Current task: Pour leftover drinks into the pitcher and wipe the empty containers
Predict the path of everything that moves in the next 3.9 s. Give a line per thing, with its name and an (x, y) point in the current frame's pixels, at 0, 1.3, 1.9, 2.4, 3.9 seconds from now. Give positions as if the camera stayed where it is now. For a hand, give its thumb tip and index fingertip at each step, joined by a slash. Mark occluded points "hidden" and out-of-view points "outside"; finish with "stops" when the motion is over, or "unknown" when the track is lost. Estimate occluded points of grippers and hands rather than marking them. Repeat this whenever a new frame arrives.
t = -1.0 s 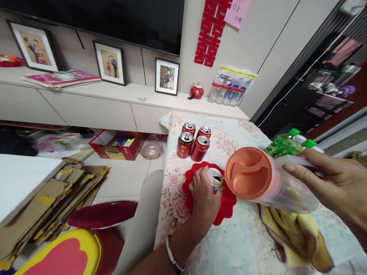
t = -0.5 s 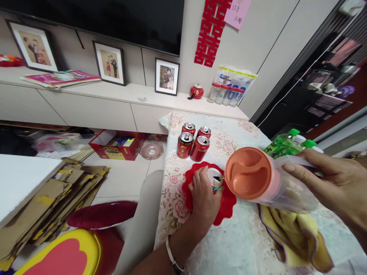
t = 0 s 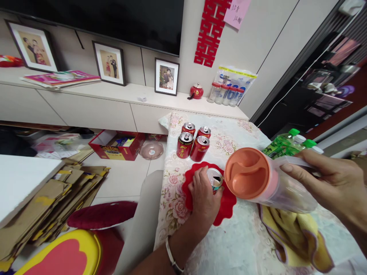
clear pitcher with orange lid: (270, 182) (266, 182) (263, 182) (262, 175) (269, 159)
yellow cloth: (295, 235) (295, 235) (295, 235) (295, 235) (283, 217)
right hand: (281, 166)/(297, 177) (277, 170)/(289, 176) (275, 169)/(286, 178) (294, 161)/(299, 174) (276, 219)/(277, 209)

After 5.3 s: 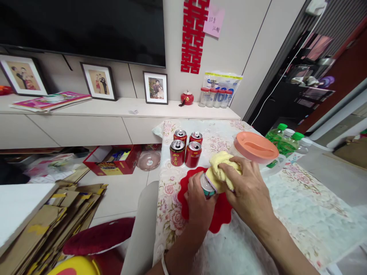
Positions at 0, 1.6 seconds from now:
green drink can: (208, 186) (214, 208)
yellow cloth: (222, 170) (234, 202)
left hand: (212, 191)/(204, 173) (230, 213)/(213, 181)
right hand: (226, 178)/(218, 168) (243, 199)/(231, 186)

